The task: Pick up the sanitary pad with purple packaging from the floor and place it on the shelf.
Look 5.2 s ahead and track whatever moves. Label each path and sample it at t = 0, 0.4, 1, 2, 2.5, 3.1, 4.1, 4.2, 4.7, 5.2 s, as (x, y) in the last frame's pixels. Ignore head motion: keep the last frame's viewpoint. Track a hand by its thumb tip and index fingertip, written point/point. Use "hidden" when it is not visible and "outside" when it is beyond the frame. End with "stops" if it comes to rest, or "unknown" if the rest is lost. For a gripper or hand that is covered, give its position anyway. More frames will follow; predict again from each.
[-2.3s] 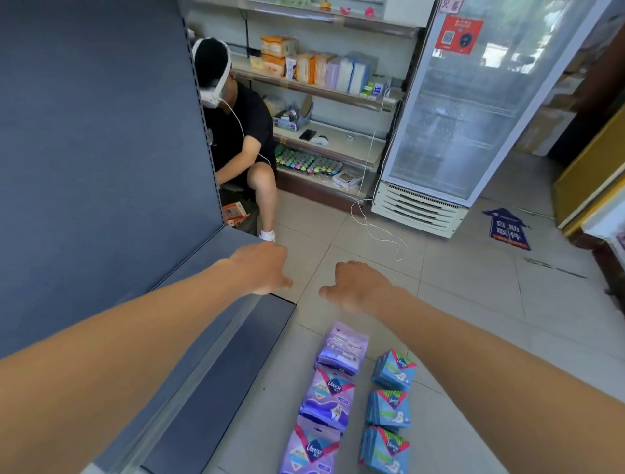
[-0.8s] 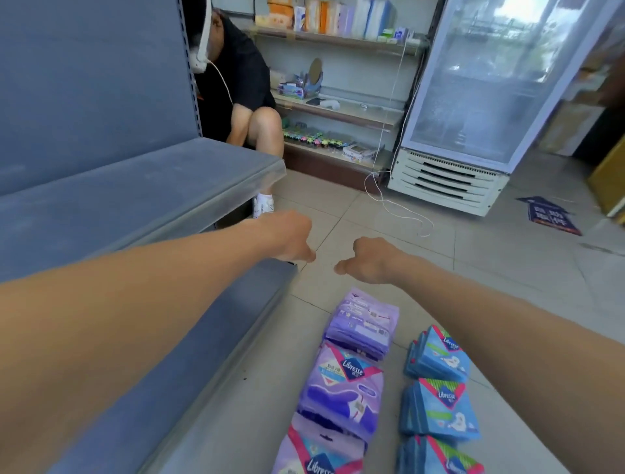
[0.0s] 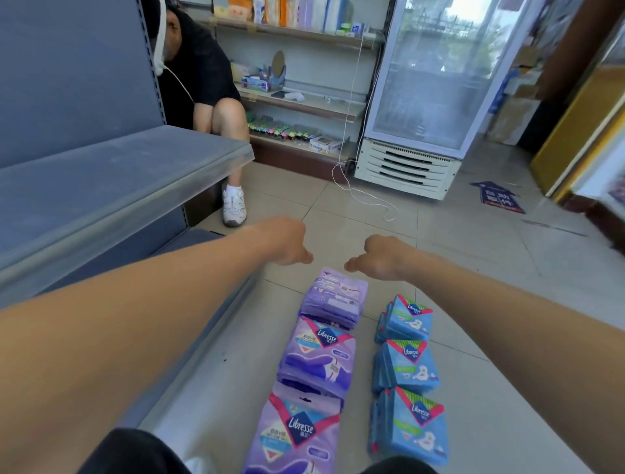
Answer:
purple sanitary pad packs: (319, 352) (319, 352) (320, 350) (312, 237) (180, 109) outside outside outside outside outside
left hand: (315, 253)/(297, 238) (315, 280)/(299, 283) (316, 335)/(306, 334) (277, 205)/(281, 223) (68, 113)/(69, 125) outside outside outside outside (176, 193)/(153, 160)
right hand: (344, 259)/(364, 255) (343, 284)/(356, 287) (336, 337)/(346, 342) (322, 240)/(337, 243) (169, 75)/(208, 83) outside outside outside outside (229, 205)/(252, 184)

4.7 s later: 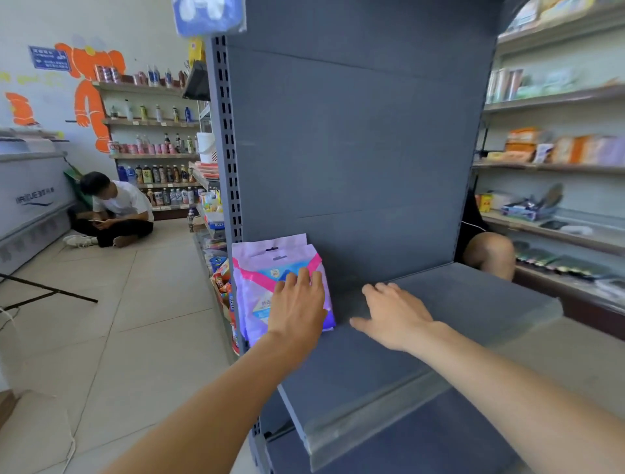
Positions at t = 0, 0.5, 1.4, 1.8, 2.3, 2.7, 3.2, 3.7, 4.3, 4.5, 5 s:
purple sanitary pad packs: (281, 289) (260, 264) stops
purple sanitary pad packs: outside outside outside outside outside (591, 458) (370, 315) (320, 322) (310, 317) (296, 310) (296, 310)
left hand: (323, 302)/(315, 278) (585, 398)/(559, 355) outside outside outside (622, 453)/(548, 407) (385, 318)/(333, 298) (295, 337)/(287, 303) (327, 378)/(320, 353) (373, 404)/(361, 375) outside
right hand: (350, 313)/(365, 293) outside outside outside outside outside (395, 313)/(407, 294) (332, 311)/(353, 296) (343, 339)/(371, 317) (405, 405)/(425, 384) outside

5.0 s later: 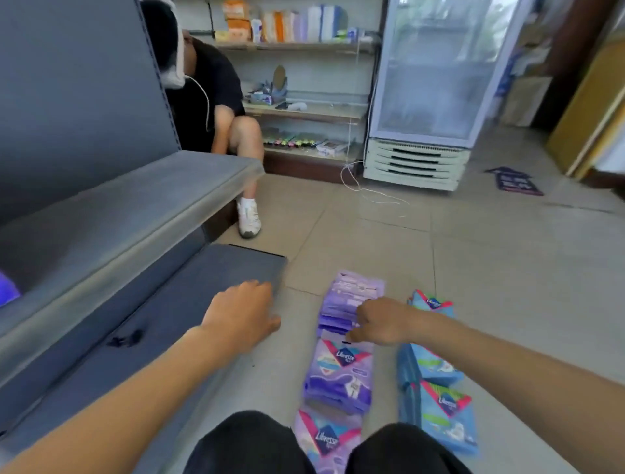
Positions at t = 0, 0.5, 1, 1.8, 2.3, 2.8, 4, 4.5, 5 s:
purple sanitary pad packs: (342, 366) (342, 366) (344, 370) (300, 263) (162, 225) outside outside outside outside
left hand: (282, 310)/(269, 297) (329, 346)/(317, 347) (341, 374)/(322, 375) (286, 277)/(262, 264) (139, 247)/(87, 241) outside outside outside (158, 315)/(153, 278)
right hand: (344, 333)/(372, 331) (372, 371)/(381, 379) (352, 373)/(363, 383) (307, 274)/(319, 267) (166, 236)/(192, 222) outside outside outside (206, 310)/(213, 285)

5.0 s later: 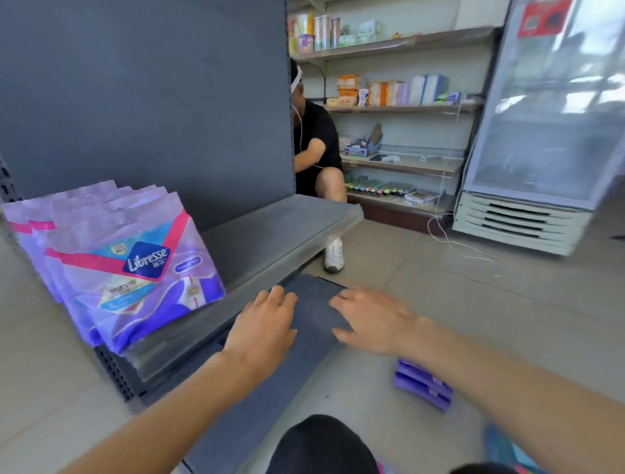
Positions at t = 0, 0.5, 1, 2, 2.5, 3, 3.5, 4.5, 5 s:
purple sanitary pad pack: outside outside outside (419, 364) (352, 232) (242, 201) (200, 208) (191, 212) (191, 212)
left hand: (299, 320)/(297, 291) (413, 398)/(403, 375) (383, 473)/(371, 459) (399, 373)/(391, 358) (341, 255)/(322, 238) (251, 206)/(220, 207) (210, 211)/(170, 209) (256, 211)/(241, 192) (394, 251)/(392, 243)
right hand: (331, 324)/(335, 306) (487, 417)/(493, 400) outside (436, 373)/(446, 359) (370, 239)/(378, 223) (254, 207)/(257, 195) (216, 211)/(226, 193) (265, 211)/(267, 193) (431, 255)/(434, 249)

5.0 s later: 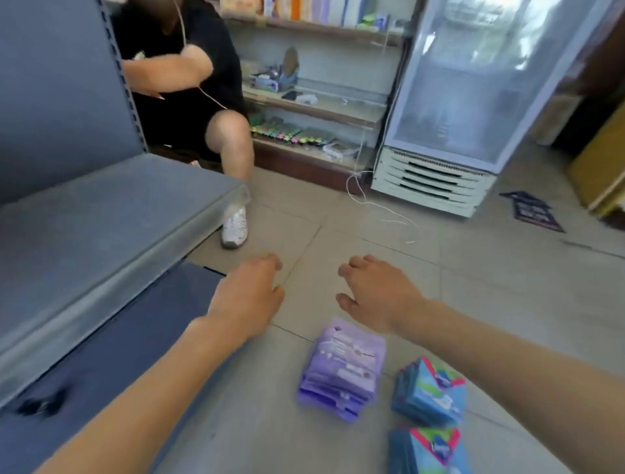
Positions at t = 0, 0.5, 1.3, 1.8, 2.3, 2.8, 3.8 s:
purple sanitary pad packs: (347, 358) (347, 358) (350, 354) (277, 234) (5, 199) outside outside
left hand: (278, 279)/(278, 261) (326, 337)/(326, 341) (334, 354)/(322, 351) (246, 240)/(229, 232) outside outside (184, 324)/(185, 295)
right hand: (335, 285)/(340, 268) (392, 360)/(404, 373) (356, 363)/(370, 364) (292, 252)/(311, 237) (13, 214)/(53, 180) outside (245, 317)/(269, 283)

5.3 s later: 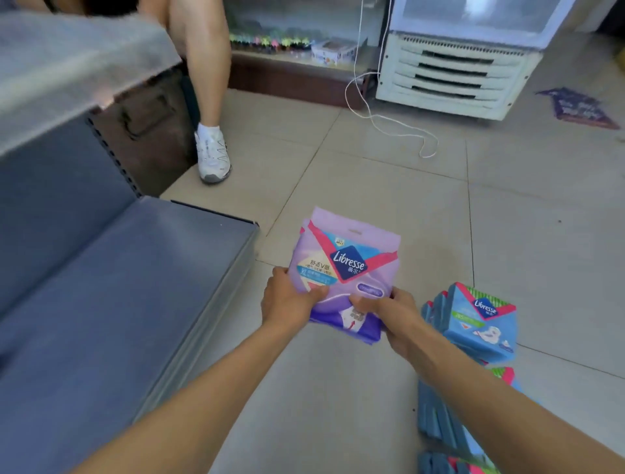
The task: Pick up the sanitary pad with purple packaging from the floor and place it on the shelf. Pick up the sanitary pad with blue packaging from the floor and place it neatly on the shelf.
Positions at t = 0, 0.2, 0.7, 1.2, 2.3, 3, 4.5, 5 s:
purple sanitary pad packs: (346, 275) (277, 190) hidden hidden hidden hidden hidden hidden
left hand: (333, 284)/(301, 277) (256, 226)/(206, 215) unknown
right hand: (348, 303)/(355, 289) (297, 252)/(307, 216) unknown

